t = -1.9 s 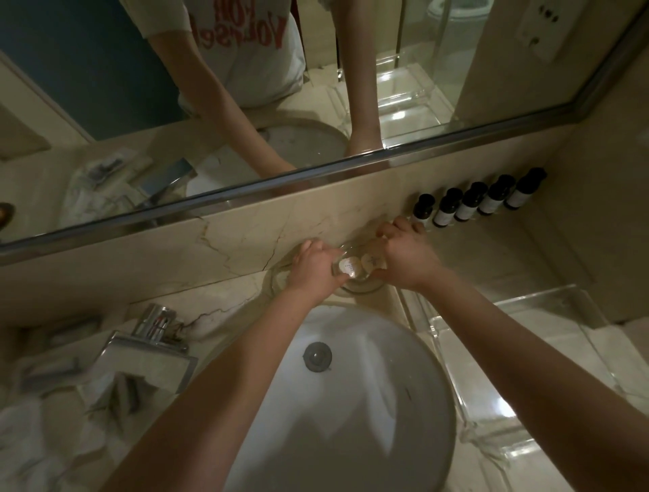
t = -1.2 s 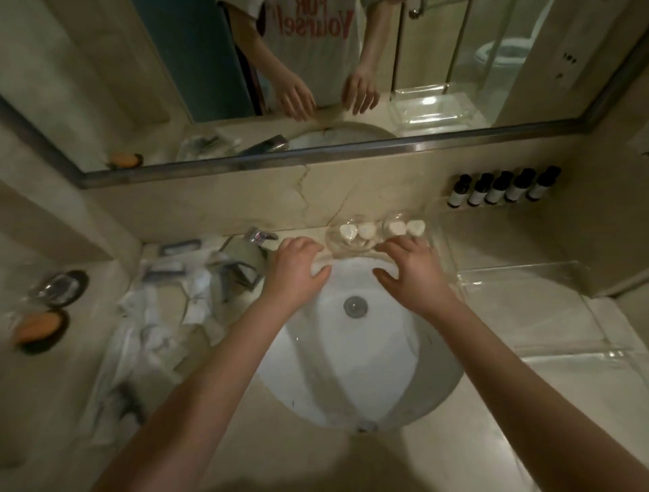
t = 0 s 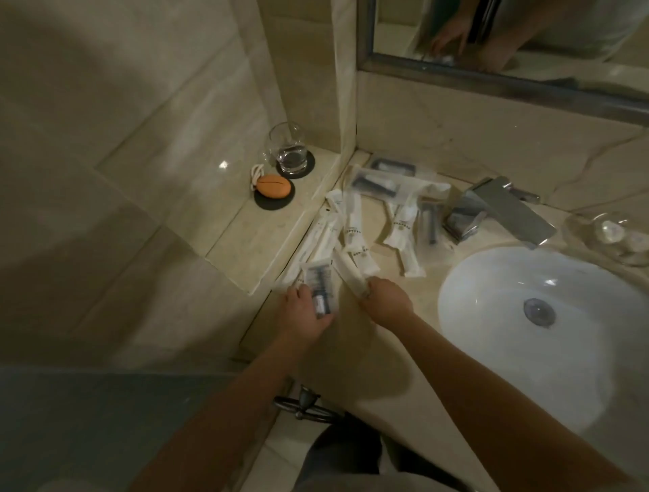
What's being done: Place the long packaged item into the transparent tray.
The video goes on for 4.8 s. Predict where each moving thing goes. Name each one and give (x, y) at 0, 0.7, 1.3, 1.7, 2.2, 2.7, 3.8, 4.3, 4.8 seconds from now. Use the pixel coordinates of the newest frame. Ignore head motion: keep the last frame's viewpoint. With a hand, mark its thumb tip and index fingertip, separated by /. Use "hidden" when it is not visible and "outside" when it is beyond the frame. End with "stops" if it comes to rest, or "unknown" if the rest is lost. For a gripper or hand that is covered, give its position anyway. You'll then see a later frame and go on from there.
razor in frosted packet: (320, 292) (324, 305) (324, 305) (313, 285) (368, 264) (618, 352) outside outside outside
long white packet: (350, 272) (339, 249) (333, 272) (294, 259) (328, 252) (523, 272) outside outside outside
left hand: (330, 312)/(307, 289) (336, 240)/(336, 234) (335, 272)/(334, 278) (291, 256)/(289, 262) (326, 251)/(321, 263) (523, 287)/(509, 299) outside outside outside
right hand: (365, 293)/(369, 286) (374, 276)/(376, 274) (356, 250)/(357, 246) (297, 302)/(331, 262) (364, 276)/(366, 268) (627, 329)/(606, 329) outside outside outside

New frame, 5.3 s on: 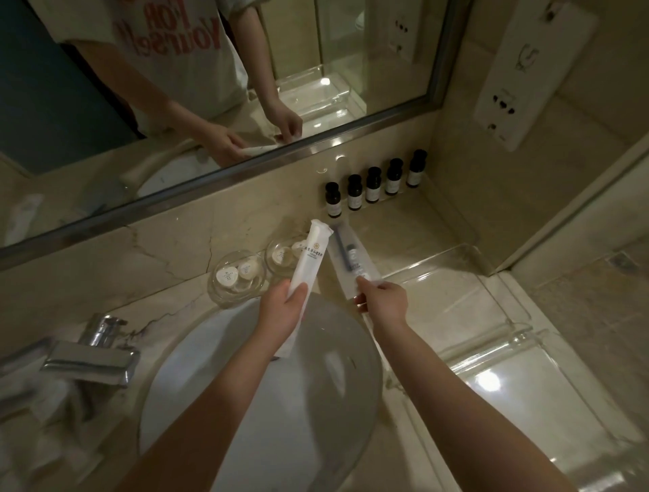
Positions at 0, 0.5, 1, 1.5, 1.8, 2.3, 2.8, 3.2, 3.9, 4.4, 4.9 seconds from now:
long white packet: (302, 282) (300, 282) (387, 298) (446, 283) (429, 284) (421, 285) (412, 292) stops
razor in frosted packet: (90, 390) (90, 390) (90, 390) (90, 390) (90, 390) (90, 390) (90, 390) (90, 390) (89, 402) (71, 386) (40, 390)
razor in frosted packet: (3, 401) (3, 401) (3, 401) (3, 401) (3, 401) (3, 401) (3, 401) (3, 401) (3, 401) (24, 390) outside
left hand: (305, 282)/(306, 292) (301, 283)/(302, 292) (387, 298)/(386, 307) (364, 314)/(360, 308) (399, 330)/(394, 305) (399, 326)/(394, 299) (263, 368)/(255, 351) (89, 479)/(84, 457) outside (14, 403)/(3, 376) outside
right hand: (359, 280)/(357, 295) (361, 273)/(370, 297) (418, 252)/(418, 251) (490, 263)/(492, 262) (450, 270)/(465, 266) (448, 274)/(460, 262) (317, 334)/(319, 308) (147, 436)/(152, 408) (68, 427)/(99, 408) (56, 422)/(60, 407) (15, 428)/(21, 409)

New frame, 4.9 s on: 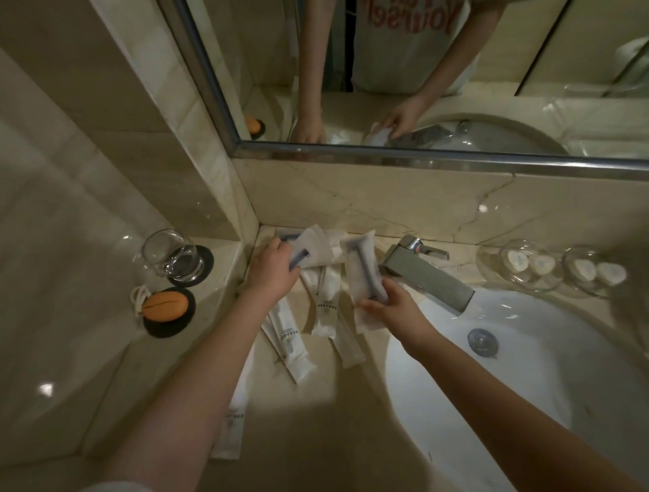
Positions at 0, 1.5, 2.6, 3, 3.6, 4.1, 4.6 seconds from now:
razor in frosted packet: (364, 279) outside outside outside outside stops
razor in frosted packet: (307, 251) outside outside outside outside outside outside
left hand: (297, 262)/(287, 250) outside outside outside outside outside outside
right hand: (359, 301)/(360, 288) outside outside outside outside outside outside

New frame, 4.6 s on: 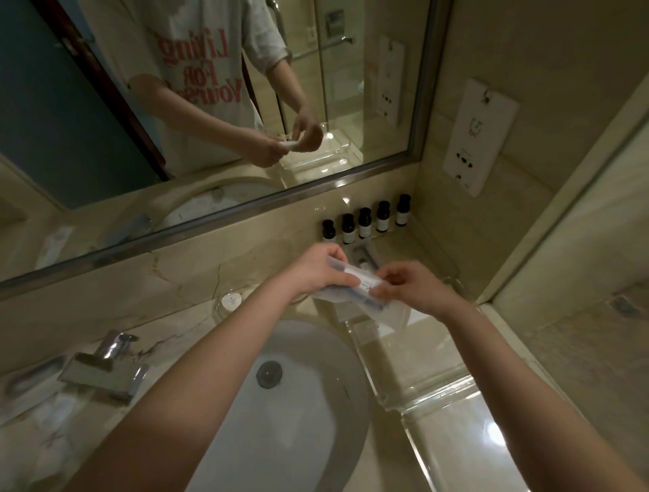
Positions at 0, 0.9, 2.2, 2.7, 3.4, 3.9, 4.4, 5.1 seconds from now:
razor in frosted packet: (362, 289) (395, 258) stops
razor in frosted packet: (36, 376) (36, 376) (36, 376) (36, 376) (36, 376) (36, 376) (46, 373) outside
long white packet: (32, 395) (32, 395) (32, 395) (32, 395) (32, 395) (32, 395) (28, 399) outside
left hand: (359, 282)/(348, 268) (357, 291)/(347, 262) (346, 287)/(335, 257) (210, 374)/(203, 349) outside outside (31, 374)/(13, 380) outside
right hand: (370, 293)/(369, 287) (399, 257)/(401, 264) (380, 275)/(377, 253) (245, 362)/(244, 341) (14, 446)/(23, 414) (44, 389)/(53, 368) (40, 388)/(45, 377) outside/(11, 403)

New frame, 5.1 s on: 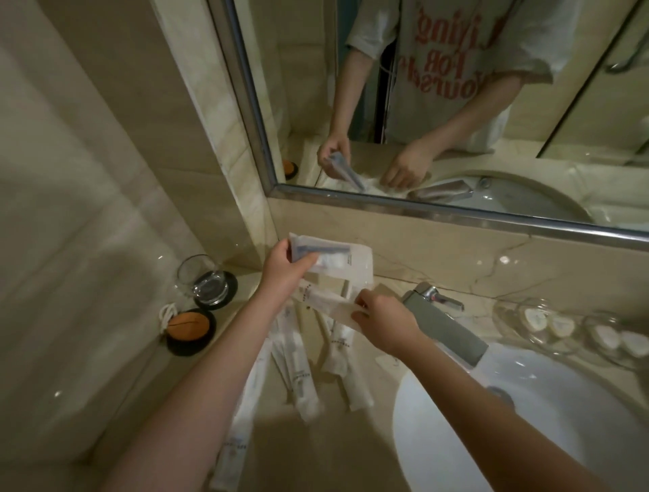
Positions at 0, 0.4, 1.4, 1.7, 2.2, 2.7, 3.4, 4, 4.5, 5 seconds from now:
razor in frosted packet: (331, 258) (403, 297) outside outside outside outside outside outside outside outside
long white packet: (342, 308) (429, 363) outside outside outside outside outside stops
left hand: (315, 251)/(304, 241) (380, 295)/(371, 279) outside outside outside outside outside outside outside outside
right hand: (355, 308)/(357, 305) (457, 384)/(451, 374) outside outside outside outside outside outside outside outside

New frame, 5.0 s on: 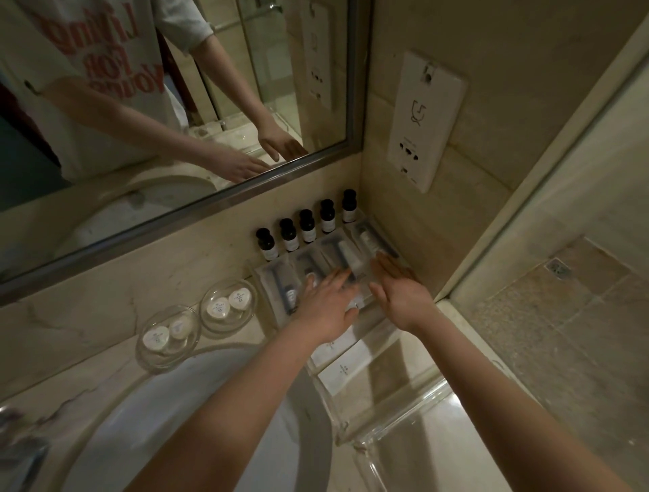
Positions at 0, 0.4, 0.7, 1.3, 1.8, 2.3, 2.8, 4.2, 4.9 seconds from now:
long white packet: (362, 354) (369, 343) (369, 339) (369, 345) stops
long white packet: hidden hidden hidden hidden outside outside outside outside (404, 397)
long white packet: hidden hidden hidden hidden outside outside outside (38, 491) (296, 362)
left hand: (357, 305)/(360, 278) (357, 356)/(356, 337) (340, 369)/(352, 350) (335, 370)/(332, 344) outside outside outside outside (286, 426)/(280, 421)
right hand: (370, 282)/(373, 260) (397, 343)/(387, 319) (401, 352)/(397, 347) (374, 360)/(372, 333) outside/(179, 469) outside outside outside (439, 402)/(451, 401)

